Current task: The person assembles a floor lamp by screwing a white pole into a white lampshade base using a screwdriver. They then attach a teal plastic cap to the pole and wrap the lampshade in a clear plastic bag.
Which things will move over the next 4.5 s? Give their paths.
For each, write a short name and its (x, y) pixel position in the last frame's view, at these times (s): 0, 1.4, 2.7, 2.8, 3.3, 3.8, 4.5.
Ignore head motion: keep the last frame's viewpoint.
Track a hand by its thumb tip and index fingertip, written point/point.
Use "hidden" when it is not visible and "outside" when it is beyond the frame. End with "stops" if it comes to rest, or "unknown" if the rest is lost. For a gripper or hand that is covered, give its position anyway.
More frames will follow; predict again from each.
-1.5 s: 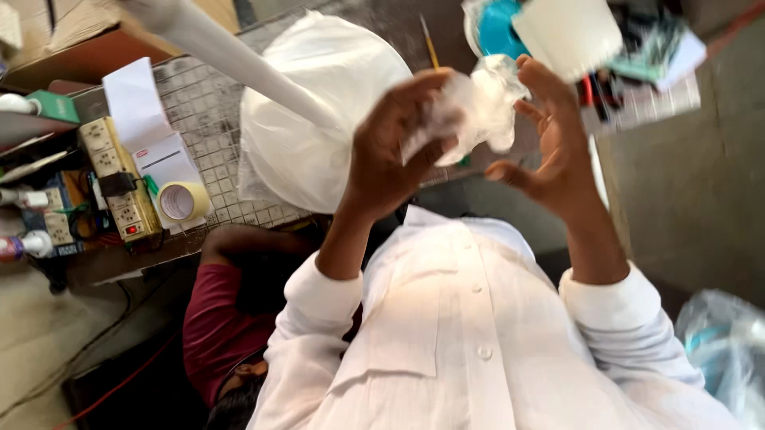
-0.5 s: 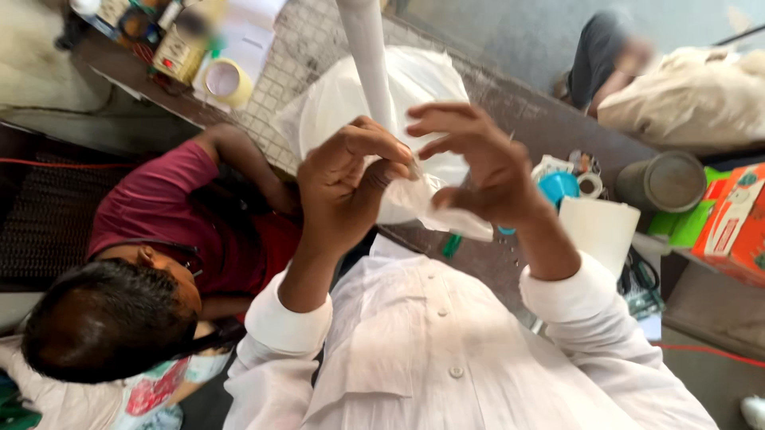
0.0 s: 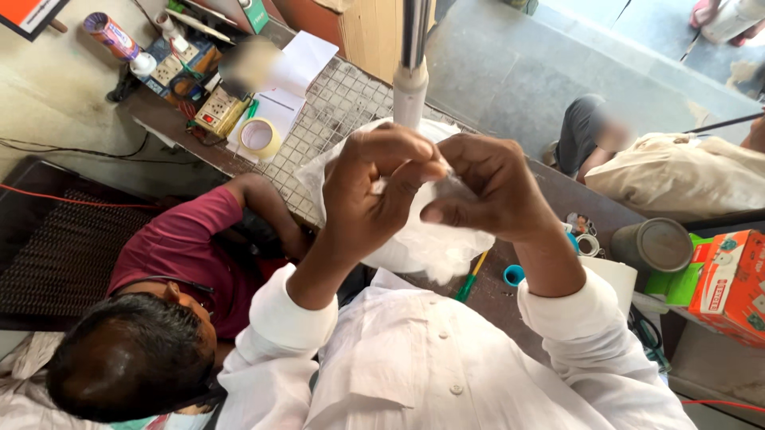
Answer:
clear plastic sleeve bag: (440, 197) (450, 97) (408, 127) (413, 129) (436, 117) (438, 100) (476, 68)
teal plastic pole collar: (514, 276) (514, 276) (514, 276) (514, 276) (514, 276) (514, 276) (616, 100)
left hand: (432, 161)/(412, 147) (396, 174)/(392, 179) (419, 199)/(405, 179) (421, 199)/(403, 180) (426, 210)/(398, 167) (440, 170)/(418, 145) (472, 102)/(451, 75)
right hand: (430, 215)/(425, 176) (425, 177)/(423, 174) (400, 103)/(423, 75) (407, 106)/(428, 78) (439, 151)/(481, 89) (567, 255)/(571, 245) (605, 113)/(647, 101)

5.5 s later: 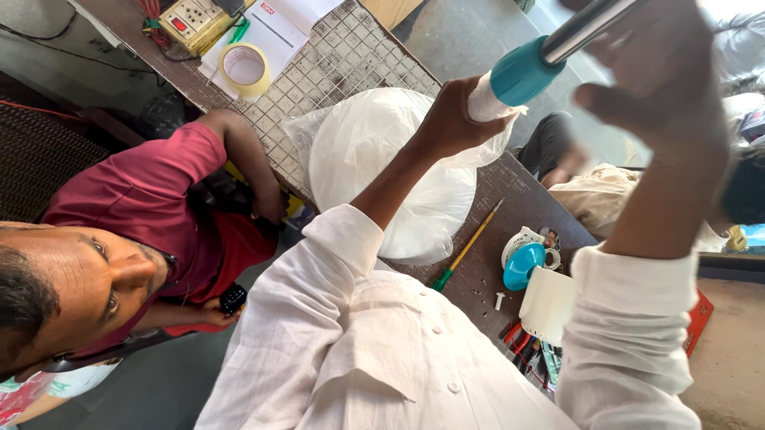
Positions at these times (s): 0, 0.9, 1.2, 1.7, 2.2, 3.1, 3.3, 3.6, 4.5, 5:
clear plastic sleeve bag: (493, 129) (509, 131) (508, 134) (514, 135) (529, 129) (525, 135) (515, 147) (499, 121) (534, 86) hidden
teal plastic pole collar: (526, 72) (516, 74) (514, 75) (519, 77) (516, 75) (528, 74) (515, 80) (518, 86) (527, 62) (513, 94)
left hand: (513, 123)/(507, 99) (509, 122)/(502, 100) (506, 123)/(500, 100) (506, 125)/(502, 101) (507, 123)/(503, 100) (506, 121)/(500, 99) (500, 128)/(493, 104) (502, 132)/(492, 104) (504, 127)/(500, 95) (507, 122)/(504, 89)
right hand: (598, 62)/(617, 27) (686, 76)/(655, 17) (697, 76)/(700, 24) (568, 102)/(586, 41) (508, 97)/(560, 26) (499, 63)/(539, 4) (494, 112)/(510, 63) (489, 89)/(520, 78) (489, 67)/(507, 52) (487, 72)/(507, 61)

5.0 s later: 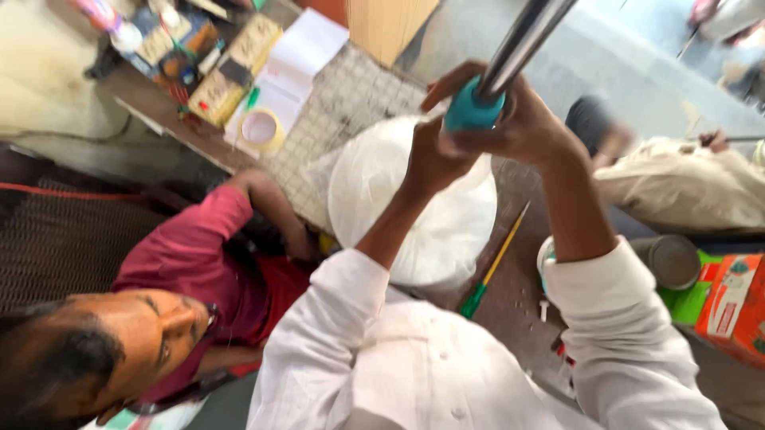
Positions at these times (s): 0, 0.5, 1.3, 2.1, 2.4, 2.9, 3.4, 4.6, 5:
clear plastic sleeve bag: hidden hidden hidden (450, 144) (458, 150) (472, 160) (461, 151) (467, 142) (462, 142)
teal plastic pole collar: (473, 107) (472, 105) (489, 95) (479, 93) (477, 84) (486, 103) stops
left hand: (479, 132)/(468, 102) (478, 133)/(470, 96) (446, 101)/(458, 89) (483, 132)/(452, 78) (483, 118)/(464, 84) (475, 136)/(454, 93) (457, 132)/(464, 113) (452, 120)/(434, 97) (457, 116)/(435, 127)
right hand: (435, 97)/(453, 82) (435, 132)/(432, 105) (431, 97)/(456, 93) (435, 110)/(458, 83) (433, 101)/(454, 58) (492, 127)/(496, 114) (474, 151)/(473, 124) (506, 114)/(524, 112) (495, 99)/(496, 97)

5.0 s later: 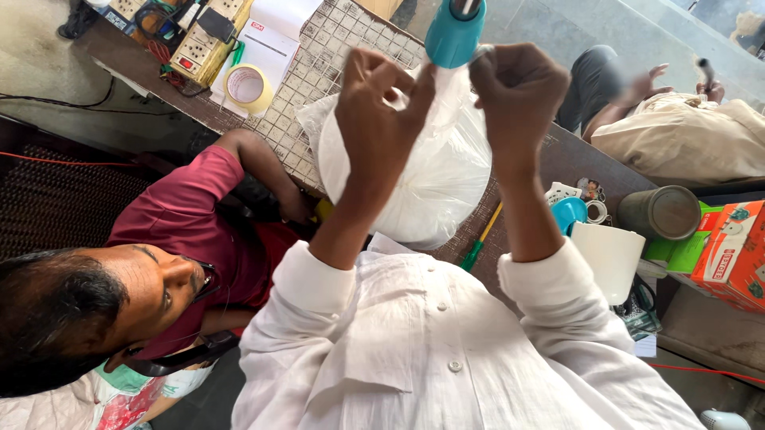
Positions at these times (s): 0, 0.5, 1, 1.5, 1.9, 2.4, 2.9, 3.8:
clear plastic sleeve bag: (442, 102) (450, 98) (455, 90) (450, 110) (433, 103) (432, 110) (426, 108) (434, 131)
left hand: (434, 71)/(411, 85) (443, 97)/(447, 75) (436, 91)/(439, 77) (433, 77)/(428, 66) (413, 79)/(405, 64) (462, 105)/(446, 74) (442, 131)/(428, 107) (421, 168)/(405, 148)
right hand: (476, 52)/(479, 51) (461, 92)/(461, 73) (447, 113)/(452, 94) (470, 97)/(501, 65) (430, 90)/(459, 50) (455, 102)/(452, 72) (467, 86)/(472, 69) (434, 103)/(449, 82)

